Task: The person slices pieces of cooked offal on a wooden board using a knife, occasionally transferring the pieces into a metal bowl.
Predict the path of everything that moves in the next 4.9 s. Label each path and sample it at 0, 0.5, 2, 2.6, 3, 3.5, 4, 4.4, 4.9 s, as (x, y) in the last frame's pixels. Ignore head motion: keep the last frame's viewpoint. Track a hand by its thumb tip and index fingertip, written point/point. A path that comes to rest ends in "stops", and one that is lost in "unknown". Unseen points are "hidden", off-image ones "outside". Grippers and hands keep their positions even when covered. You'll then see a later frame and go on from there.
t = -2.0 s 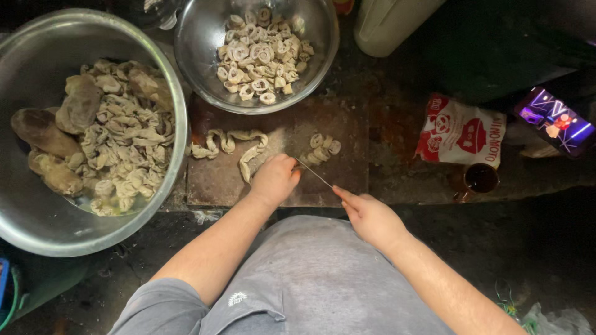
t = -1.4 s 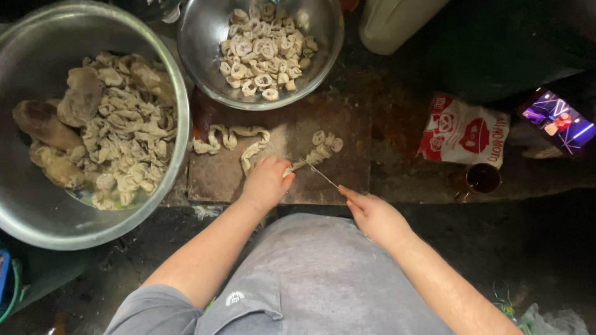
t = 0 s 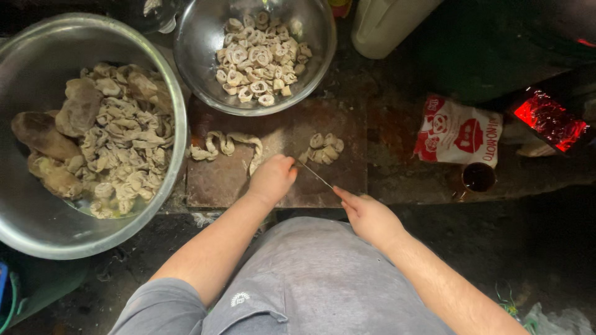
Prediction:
knife with blue handle: (323, 181) (325, 179) (314, 170) (309, 179) (319, 171) (304, 169) (296, 173) (323, 167) (320, 183)
wrinkled, coiled intestine strip: (250, 140) (249, 138) (241, 147) (243, 148) (244, 151) (243, 152) (247, 156) (233, 161) (234, 162)
left hand: (294, 170)/(291, 168) (289, 179)/(284, 171) (292, 178)/(288, 168) (286, 181)/(283, 177) (292, 177)/(288, 167) (291, 177)/(288, 165) (287, 183)/(285, 178) (295, 169)/(291, 158) (292, 173)/(289, 166)
right hand: (344, 205)/(335, 187) (347, 206)/(338, 187) (335, 192)/(325, 175) (331, 201)/(321, 184) (341, 201)/(333, 181) (323, 192)/(313, 174) (319, 195)/(309, 178) (336, 191)/(331, 172) (338, 208)/(330, 189)

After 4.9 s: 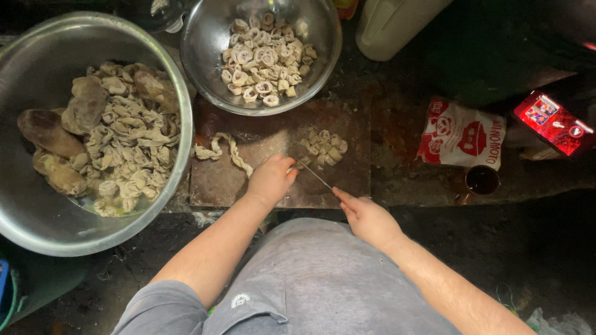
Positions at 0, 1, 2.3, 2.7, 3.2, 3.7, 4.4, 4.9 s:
knife with blue handle: (324, 182) (313, 184) (311, 184) (318, 180) (318, 178) (317, 175) (313, 179) (318, 177)
wrinkled, coiled intestine strip: (238, 160) (243, 162) (241, 161) (241, 164) (237, 166) (235, 163) (233, 166) (236, 174)
left hand: (295, 172)/(293, 165) (285, 181)/(282, 177) (286, 178)/(285, 172) (282, 182)/(279, 175) (289, 166)/(286, 161) (288, 174)/(282, 163) (279, 178)/(278, 172) (288, 174)/(286, 164)
right hand: (342, 207)/(333, 188) (333, 205)/(324, 187) (333, 207)/(320, 189) (333, 202)/(324, 181) stops

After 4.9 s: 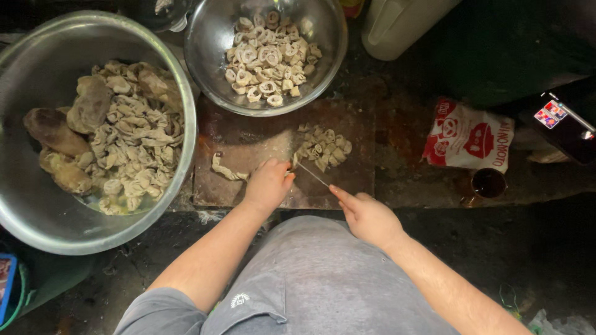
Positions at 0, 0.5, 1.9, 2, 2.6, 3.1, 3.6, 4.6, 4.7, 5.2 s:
knife with blue handle: (321, 181) (318, 178) (320, 182) (321, 182) (315, 182) (306, 180) (315, 183) (296, 181) (305, 187) (319, 177)
wrinkled, coiled intestine strip: (239, 176) (239, 177) (245, 185) (246, 183) (253, 181) (265, 178) (276, 176) (277, 180) (275, 180) (284, 173)
left hand: (292, 176)/(289, 166) (290, 182)/(287, 169) (290, 177)/(289, 167) (291, 178)/(292, 167) (288, 172)/(282, 168) (283, 178)/(279, 175) (282, 179)/(279, 169) (282, 181)/(276, 182) (278, 181)/(273, 181) (283, 181)/(278, 171)
right hand: (343, 208)/(330, 186) (339, 201)/(328, 182) (343, 211)/(332, 188) (343, 209)/(331, 188) (335, 209)/(325, 188) (326, 204)/(316, 185) (335, 209)/(323, 187) (317, 204)/(305, 185) (330, 213)/(317, 192) (337, 203)/(329, 183)

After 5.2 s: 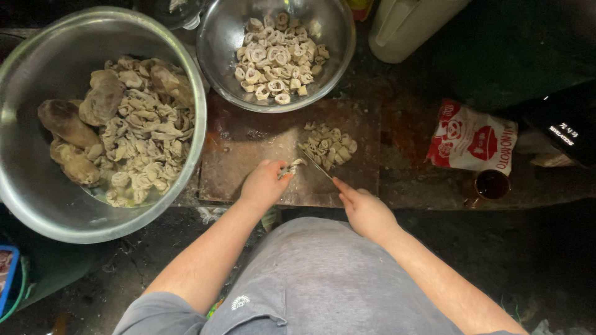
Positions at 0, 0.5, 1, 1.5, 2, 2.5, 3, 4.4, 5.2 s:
knife with blue handle: (325, 172) (307, 167) (310, 181) (319, 173) (300, 169) (305, 178) (351, 201) (366, 194) (369, 197)
wrinkled, coiled intestine strip: (290, 168) (288, 170) (284, 176) (286, 170) (285, 170) (283, 172) (298, 153) hidden hidden
heap of sliced offal: (330, 145) (330, 145) (330, 145) (330, 145) (330, 145) (330, 145) (330, 145) (298, 47) hidden
left hand: (289, 176)/(284, 166) (291, 174)/(291, 165) (287, 180)/(285, 172) (276, 162)/(276, 160) (284, 173)/(284, 166) (284, 175)/(280, 175) (300, 155)/(294, 146) (309, 57)/(292, 19) (315, 168)/(321, 161)
right hand: (342, 198)/(335, 179) (326, 190)/(316, 173) (331, 203)/(319, 184) (338, 200)/(330, 180) (326, 193)/(311, 174) (329, 200)/(317, 185) (372, 220)/(362, 204) (387, 213)/(378, 198) (386, 213)/(378, 198)

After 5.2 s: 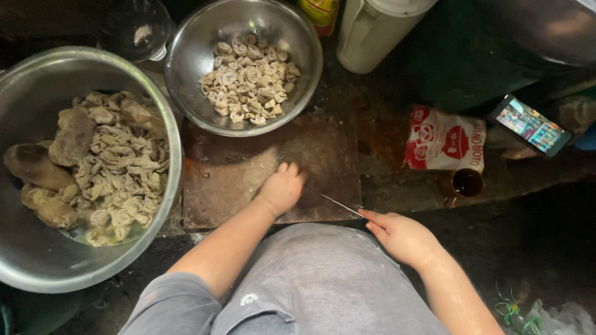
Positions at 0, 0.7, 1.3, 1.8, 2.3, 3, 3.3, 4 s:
knife with blue handle: (352, 210) (339, 210) (336, 208) (348, 211) (350, 214) (345, 212) stops
smooth, thick intestine strip: hidden hidden hidden hidden (108, 187) (59, 173) (7, 165) outside
small handful of offal slices: (290, 170) (242, 102) hidden hidden hidden hidden hidden hidden
left hand: (297, 185)/(302, 177) (283, 130)/(270, 88) (80, 199)/(76, 192) (112, 189)/(103, 177) (113, 185)/(96, 182) (26, 182)/(24, 183) outside outside
right hand: (369, 226)/(361, 210) (355, 225)/(349, 207) (356, 223)/(350, 205) (366, 227)/(361, 208) (368, 232)/(363, 214) (364, 228)/(358, 209) (360, 229)/(355, 210) (358, 227)/(354, 208)

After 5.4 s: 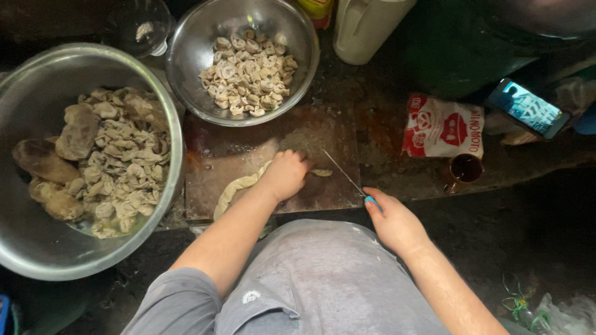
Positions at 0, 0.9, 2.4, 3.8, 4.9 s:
knife with blue handle: (353, 182) (341, 183) (330, 186) (330, 182) (320, 182)
smooth, thick intestine strip: (247, 181) (250, 186) (242, 185) (245, 193) (237, 198)
left hand: (301, 178)/(302, 171) (308, 167)/(308, 160) (298, 176)/(292, 173) (298, 169)/(293, 169) (285, 178)/(284, 170)
right hand: (367, 203)/(368, 189) (356, 207)/(349, 188) (351, 211)/(342, 193) (349, 206)/(339, 187) (337, 202)/(328, 187)

